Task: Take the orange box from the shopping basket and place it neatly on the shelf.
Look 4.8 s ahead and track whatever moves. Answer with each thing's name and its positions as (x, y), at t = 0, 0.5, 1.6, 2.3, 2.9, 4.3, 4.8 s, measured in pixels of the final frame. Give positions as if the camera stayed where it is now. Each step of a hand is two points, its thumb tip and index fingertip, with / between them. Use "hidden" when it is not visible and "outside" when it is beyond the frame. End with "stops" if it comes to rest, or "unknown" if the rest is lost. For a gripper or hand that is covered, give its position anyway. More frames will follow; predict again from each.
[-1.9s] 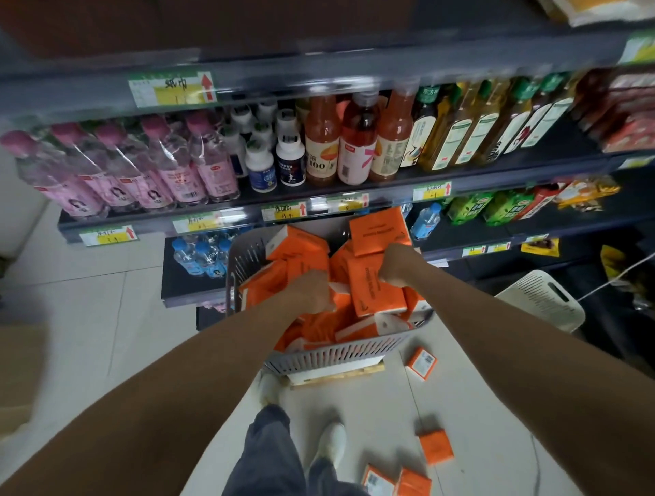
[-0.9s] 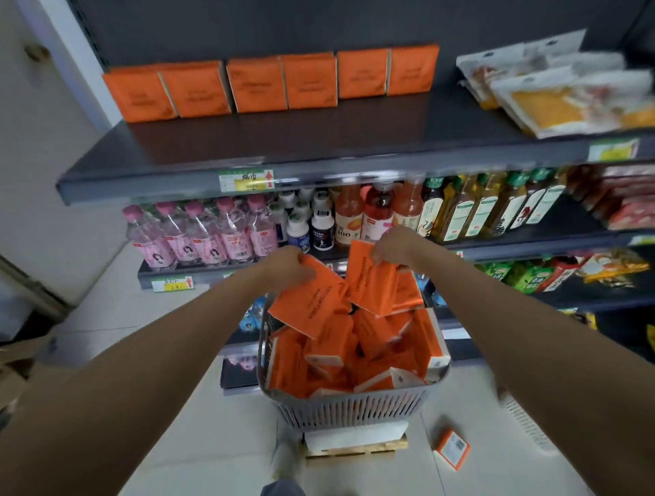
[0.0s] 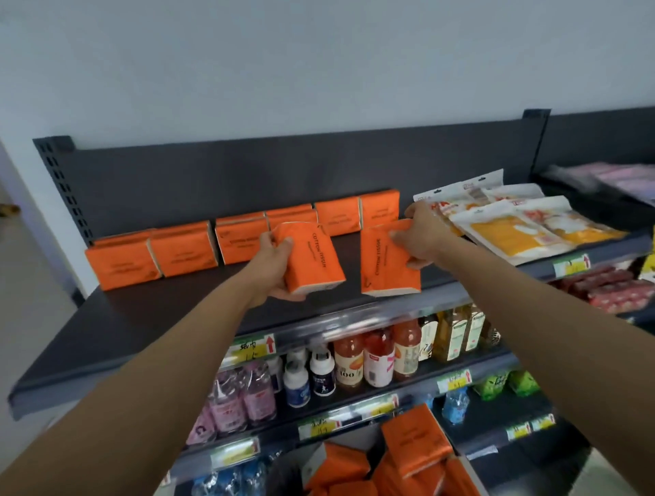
orange tissue pack: (310, 258) (329, 243) (348, 223) stops
orange tissue pack: (389, 259) (391, 221) (390, 216) stops
orange tissue pack: outside outside outside outside outside (335, 492) (217, 362)
orange tissue pack: (463, 479) (463, 479) (463, 479) (463, 479) (463, 479) (423, 445) (318, 321)
left hand: (292, 238)/(287, 237) (318, 243)/(310, 226) (339, 232)/(323, 211) (357, 234)/(354, 222) (358, 387)/(360, 378) (315, 477)/(305, 459) (208, 345)/(187, 336)
right hand: (392, 230)/(405, 217) (398, 207)/(396, 195) (398, 221)/(412, 211) (408, 220)/(406, 213) (395, 361)/(390, 356) (407, 422)/(404, 404) (307, 296)/(305, 278)

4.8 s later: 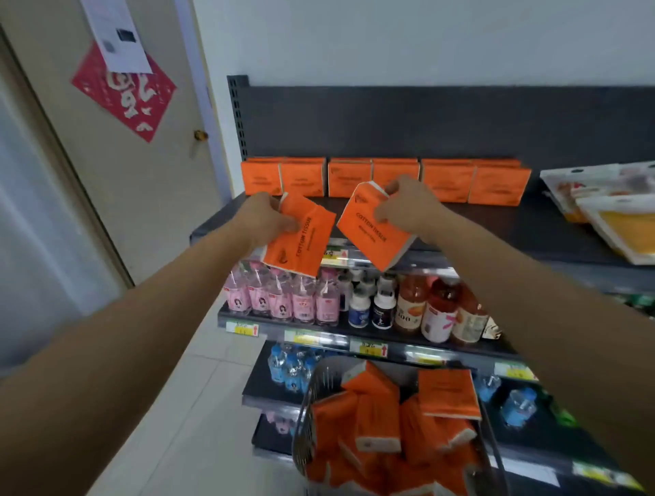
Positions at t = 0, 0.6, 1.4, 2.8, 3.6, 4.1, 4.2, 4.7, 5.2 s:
orange tissue pack: (300, 235) (240, 176) (258, 181) stops
orange tissue pack: (376, 227) (306, 178) (300, 183) stops
orange tissue pack: (378, 421) (378, 421) (378, 421) (378, 421) (379, 418) (375, 403) (372, 388) (345, 281) (316, 205)
orange tissue pack: (448, 394) (448, 394) (448, 394) (448, 394) (444, 394) (435, 378) (432, 367) (418, 267) (384, 194)
left hand: (298, 228)/(287, 219) (241, 171)/(250, 154) (250, 186)/(240, 173) (363, 345)/(362, 339) (391, 432)/(370, 422) (364, 409)/(363, 395) (362, 391)/(361, 376) (334, 274)/(338, 256) (309, 195)/(303, 179)
right hand: (377, 215)/(380, 201) (312, 166)/(304, 156) (303, 182)/(325, 173) (410, 320)/(406, 321) (449, 398)/(460, 406) (440, 374)/(458, 369) (440, 361)/(450, 347) (413, 248)/(429, 246) (388, 182)/(396, 160)

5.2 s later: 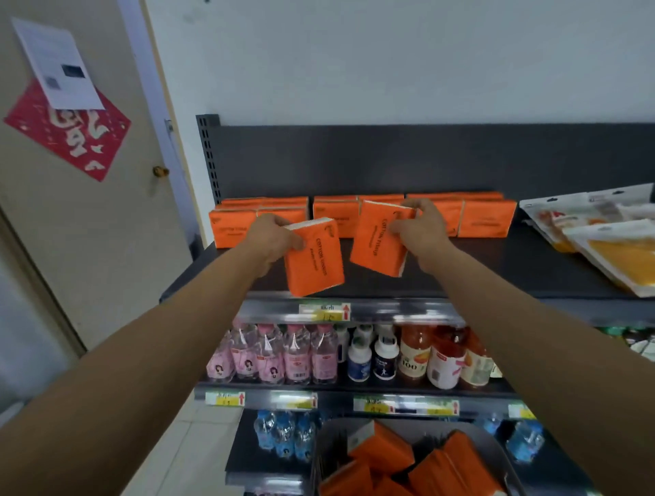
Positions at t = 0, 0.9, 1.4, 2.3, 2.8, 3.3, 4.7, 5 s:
orange tissue pack: (313, 257) (329, 236) (342, 223) (332, 227) stops
orange tissue pack: (382, 238) (387, 229) stops
orange tissue pack: (380, 446) (380, 446) (380, 446) (380, 446) (380, 446) (390, 446) (424, 244) (426, 234)
orange tissue pack: (438, 476) (438, 476) (438, 476) (438, 476) (438, 476) (436, 489) (519, 250) (524, 235)
left hand: (306, 249)/(296, 230) (331, 235)/(337, 208) (338, 217)/(342, 199) (386, 268)/(392, 252) (371, 436)/(372, 421) (368, 443)/(377, 414) (396, 233)/(395, 216) (400, 226)/(399, 210)
right hand: (390, 228)/(397, 205) (398, 237)/(411, 223) (400, 228)/(411, 220) (426, 258)/(425, 250) (449, 446)/(447, 439) outside/(459, 488) (551, 243)/(540, 218) (563, 232)/(554, 204)

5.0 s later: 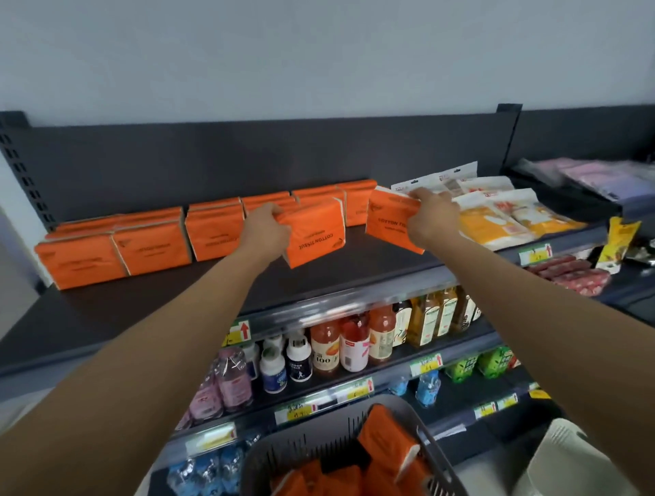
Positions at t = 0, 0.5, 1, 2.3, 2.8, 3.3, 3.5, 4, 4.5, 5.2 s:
orange tissue pack: (312, 232) (332, 223) (331, 218) stops
orange tissue pack: (395, 220) (387, 207) (376, 210) stops
orange tissue pack: outside outside outside outside outside outside (285, 492) (212, 365) (77, 277) (82, 275)
orange tissue pack: outside outside outside outside outside outside (334, 484) (285, 326) (193, 242) (147, 261)
left hand: (286, 228)/(282, 210) (315, 214)/(307, 203) (319, 219)/(304, 201) (316, 400)/(312, 390) outside/(279, 491) outside/(283, 495) (277, 494)/(270, 467) (203, 357)/(197, 342) (29, 287)/(43, 246) (51, 285)/(14, 246)
right hand: (423, 213)/(413, 189) (404, 198)/(392, 183) (387, 205)/(400, 189) (345, 372)/(340, 372) unknown

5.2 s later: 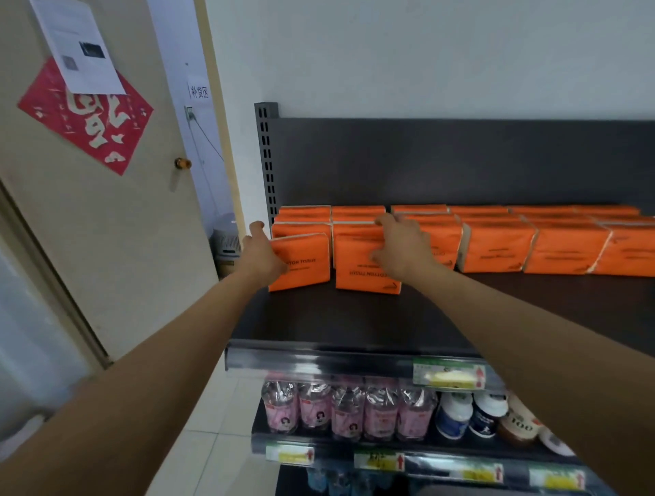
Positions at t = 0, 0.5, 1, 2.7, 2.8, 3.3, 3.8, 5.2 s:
orange tissue pack: (366, 264) (364, 255) (365, 256) hidden hidden (354, 255) stops
orange tissue pack: hidden hidden hidden outside outside outside outside (437, 255)
orange tissue pack: hidden hidden hidden outside outside outside outside (500, 257)
left hand: (284, 268)/(262, 226) (290, 258)/(271, 237) (288, 263)/(265, 239) outside outside outside (590, 485)/(562, 434) (426, 247)/(411, 227)
right hand: (375, 252)/(379, 219) (378, 260)/(399, 243) (387, 262)/(407, 249) outside outside outside outside (517, 261)/(541, 253)

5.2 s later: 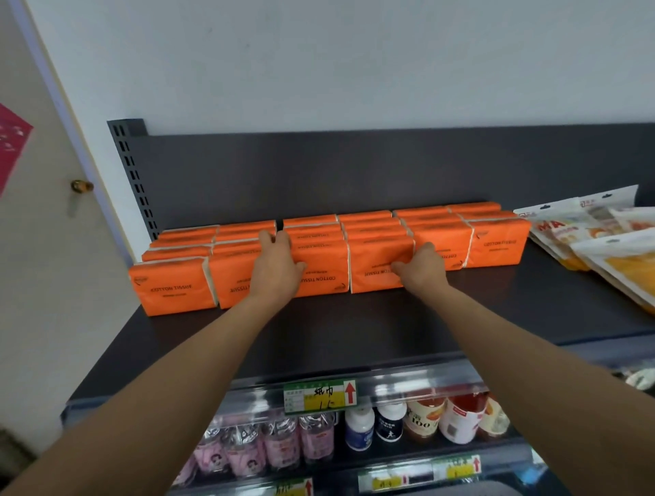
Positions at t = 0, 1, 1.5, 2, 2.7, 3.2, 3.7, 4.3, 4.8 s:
orange tissue pack: outside outside outside outside outside outside (457, 323) (467, 268) (456, 259)
orange tissue pack: outside outside outside outside outside (552, 453) (565, 288) (559, 255) (525, 254)
left hand: (304, 261)/(289, 243) (430, 434)/(424, 420) outside outside outside (451, 464)/(439, 457) (415, 284)/(450, 286) (448, 264)/(454, 234) (437, 262)/(429, 224)
right hand: (394, 265)/(417, 254) (475, 405)/(472, 399) outside outside outside (565, 437)/(546, 412) (582, 278)/(577, 267) (591, 253)/(564, 228) (538, 249)/(554, 224)

